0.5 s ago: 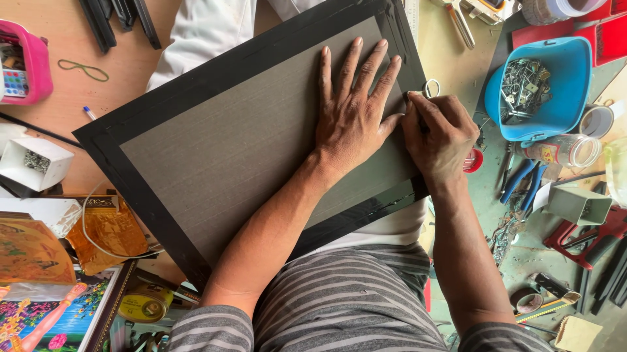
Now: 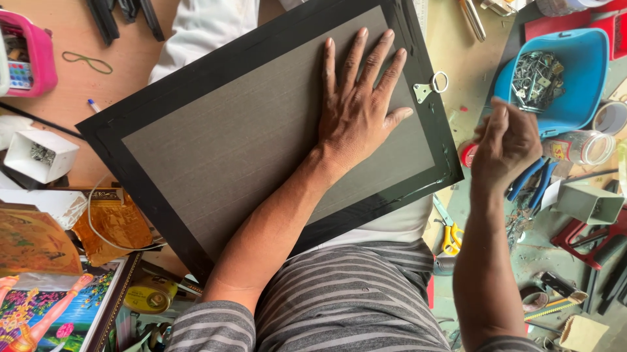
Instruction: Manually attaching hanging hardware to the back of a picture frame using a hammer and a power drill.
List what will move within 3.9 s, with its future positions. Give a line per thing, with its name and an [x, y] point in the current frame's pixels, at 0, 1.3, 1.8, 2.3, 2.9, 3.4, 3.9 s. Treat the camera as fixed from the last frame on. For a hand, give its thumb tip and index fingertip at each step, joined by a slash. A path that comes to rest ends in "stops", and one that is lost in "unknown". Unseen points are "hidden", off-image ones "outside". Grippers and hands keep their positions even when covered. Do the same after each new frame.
black picture frame: [278, 131] [273, 130] [276, 129] [279, 133] [292, 132] [293, 129] [283, 134]
wooden-handled hammer: hidden [521, 120] [478, 112] [563, 154] [447, 193] [459, 203] [459, 203]
grey power drill: [446, 266] [446, 266] [446, 266] [446, 266] [446, 266] [446, 266] [471, 273]
metal ring hanger: [430, 88] [430, 88] [430, 88] [430, 88] [443, 89] stops
left hand: [410, 114]/[403, 52] [405, 112]/[396, 52] [405, 110]/[396, 50] [409, 111]/[404, 52] [431, 113]/[451, 82] [420, 88]/[449, 83] [421, 78]/[446, 86]
right hand: [491, 111]/[485, 106] [495, 158]/[509, 154] [495, 157]/[502, 141] [525, 165]/[527, 156] [445, 197]/[458, 186] [436, 279]/[434, 258] [441, 278]/[436, 251]

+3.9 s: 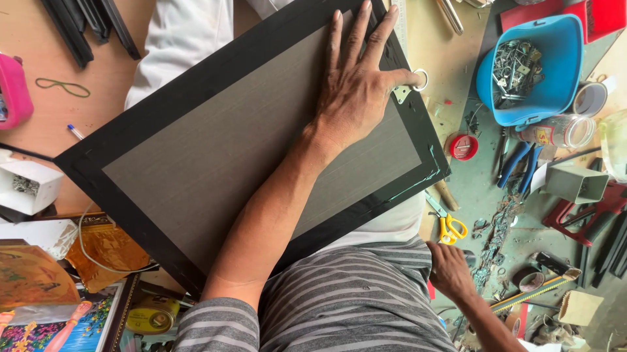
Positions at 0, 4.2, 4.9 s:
black picture frame: [262, 143] [274, 145] [282, 138]
grey power drill: [463, 259] hidden [554, 65]
metal ring hanger: [409, 87] [412, 90] [427, 83]
left hand: [390, 75]/[415, 80] [402, 75]/[407, 80] [410, 76]/[418, 75]

